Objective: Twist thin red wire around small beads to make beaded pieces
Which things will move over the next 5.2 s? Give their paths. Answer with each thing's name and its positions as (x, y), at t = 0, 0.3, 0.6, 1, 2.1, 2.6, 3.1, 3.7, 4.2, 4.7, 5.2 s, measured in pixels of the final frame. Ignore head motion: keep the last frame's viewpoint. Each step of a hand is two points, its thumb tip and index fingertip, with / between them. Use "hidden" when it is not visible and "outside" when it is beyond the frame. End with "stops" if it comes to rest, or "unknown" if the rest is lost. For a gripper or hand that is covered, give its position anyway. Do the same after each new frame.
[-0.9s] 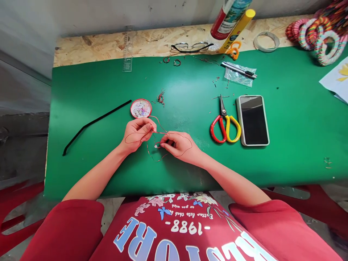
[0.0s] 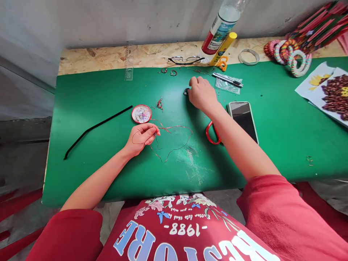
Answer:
thin red wire with bead: (166, 130) (165, 132) (165, 137) (163, 141) (177, 145) (174, 149) (172, 150) (176, 150) (177, 146) (170, 143) (174, 154)
left hand: (160, 128)/(158, 131) (162, 130)/(161, 135) (165, 132)/(164, 136) (165, 130)/(165, 136) (165, 134)/(162, 138) (167, 133)/(162, 138) (169, 133)/(161, 138) (166, 132)/(162, 137) (167, 134)/(163, 136) (168, 137)/(167, 138) (171, 145)/(171, 146)
right hand: (189, 89)/(188, 85) (174, 115)/(173, 117) (163, 142)/(162, 130) (162, 142)/(162, 136) (171, 138)/(173, 137) (171, 141)/(164, 136) (170, 142)/(161, 134) (168, 140)/(174, 147) (166, 136)/(167, 133) (166, 136)/(169, 142) (176, 130)/(179, 136)

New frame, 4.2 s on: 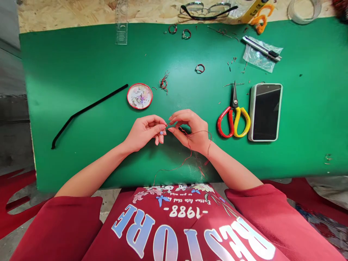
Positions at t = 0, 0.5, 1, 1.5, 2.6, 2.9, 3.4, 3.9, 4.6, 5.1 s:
thin red wire with bead: (182, 141) (174, 137) (178, 148) (173, 152) (168, 150) (160, 136) (157, 140) (162, 138) (166, 136) (166, 142)
left hand: (171, 126)/(165, 126) (172, 130)/(170, 131) (174, 139)/(174, 140) (171, 152)/(172, 156) (163, 133)/(167, 134) (161, 137)/(162, 141) (162, 134)/(165, 138) (159, 140)/(162, 144) (164, 133)/(167, 136) (163, 134)/(167, 138)
right hand: (169, 128)/(171, 124) (169, 127)/(172, 134) (182, 118)/(185, 127) (196, 105)/(196, 111) (170, 127)/(179, 134) (185, 109)/(189, 116) (168, 140)/(163, 133) (185, 108)/(193, 116) (167, 129)/(175, 136) (171, 126)/(164, 115)

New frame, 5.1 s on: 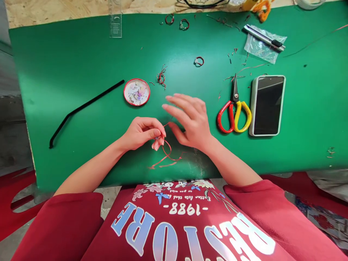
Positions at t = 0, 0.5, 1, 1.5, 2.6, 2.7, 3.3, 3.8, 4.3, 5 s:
thin red wire with bead: (164, 139) (161, 136) (162, 135) (163, 134) (161, 131) (161, 130) (162, 138) (165, 134) (165, 136) (165, 131)
left hand: (161, 131)/(164, 135) (160, 131)/(164, 134) (162, 128)/(164, 133) (159, 127)/(162, 131) (159, 129)/(158, 137) (159, 128)/(158, 135) (163, 122)/(160, 130) (167, 125)/(166, 128) (167, 131)/(165, 135) (165, 136)/(165, 138)
right hand: (169, 122)/(162, 111) (167, 122)/(176, 131) (164, 127)/(160, 122) (168, 124)/(177, 132) (173, 118)/(175, 124) (173, 118)/(174, 124) (164, 147)/(166, 145) (170, 136)/(185, 151) (172, 148)/(165, 133) (163, 126)/(171, 132)

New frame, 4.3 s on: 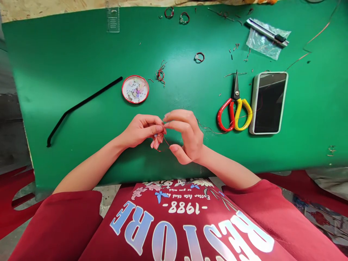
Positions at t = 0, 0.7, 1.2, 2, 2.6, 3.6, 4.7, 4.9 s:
thin red wire with bead: (164, 134) (164, 129) (164, 129) (160, 124) (161, 127) (162, 127) (163, 121) (166, 122)
left hand: (166, 129)/(164, 133) (164, 134)/(164, 136) (163, 129)/(166, 129) (162, 115)/(160, 120) (165, 119)/(161, 124) (166, 119)/(163, 124) (163, 117)/(161, 120) (164, 120)/(162, 122)
right hand: (171, 146)/(164, 131) (162, 124)/(171, 131) (166, 120)/(176, 129) (165, 126)/(159, 114) (163, 126)/(158, 128) (161, 127)/(161, 130) (166, 118)/(169, 125) (169, 116)/(172, 123)

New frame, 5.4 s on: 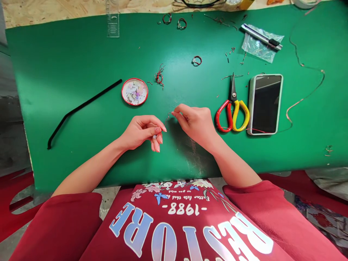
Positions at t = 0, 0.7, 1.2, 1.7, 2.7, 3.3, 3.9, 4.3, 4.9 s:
thin red wire with bead: (165, 123) (165, 134) (166, 131) (165, 134) (164, 128) (166, 132) (167, 137) (165, 132) (163, 127)
left hand: (164, 128)/(164, 131) (170, 133)/(168, 135) (167, 129)/(164, 132) (167, 130)/(164, 133) (165, 124)/(160, 126) (165, 130)/(163, 133) (166, 136)/(166, 138) (164, 129)/(165, 134) (160, 126)/(160, 132)
right hand: (174, 112)/(177, 119) (172, 130)/(158, 119) (166, 128)/(171, 135) (162, 136)/(174, 136) (165, 123)/(173, 130) (164, 131)/(170, 134) (165, 139)/(168, 139) (160, 135)/(174, 133) (165, 127)/(170, 137)

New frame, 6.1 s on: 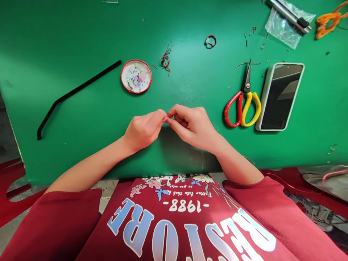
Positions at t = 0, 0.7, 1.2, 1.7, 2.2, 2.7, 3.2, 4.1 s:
left hand: (165, 117)/(163, 121) (167, 114)/(161, 126) (165, 116)/(166, 124) (172, 121)/(167, 131) (170, 118)/(165, 127) (165, 116)/(162, 128) (172, 109)/(162, 121) (171, 108)/(160, 115)
right hand: (167, 120)/(170, 124) (174, 115)/(174, 127) (173, 118)/(169, 126) (172, 125)/(178, 126) (166, 122)/(176, 123) (170, 119)/(169, 128) (169, 117)/(169, 122) (169, 119)/(173, 112)

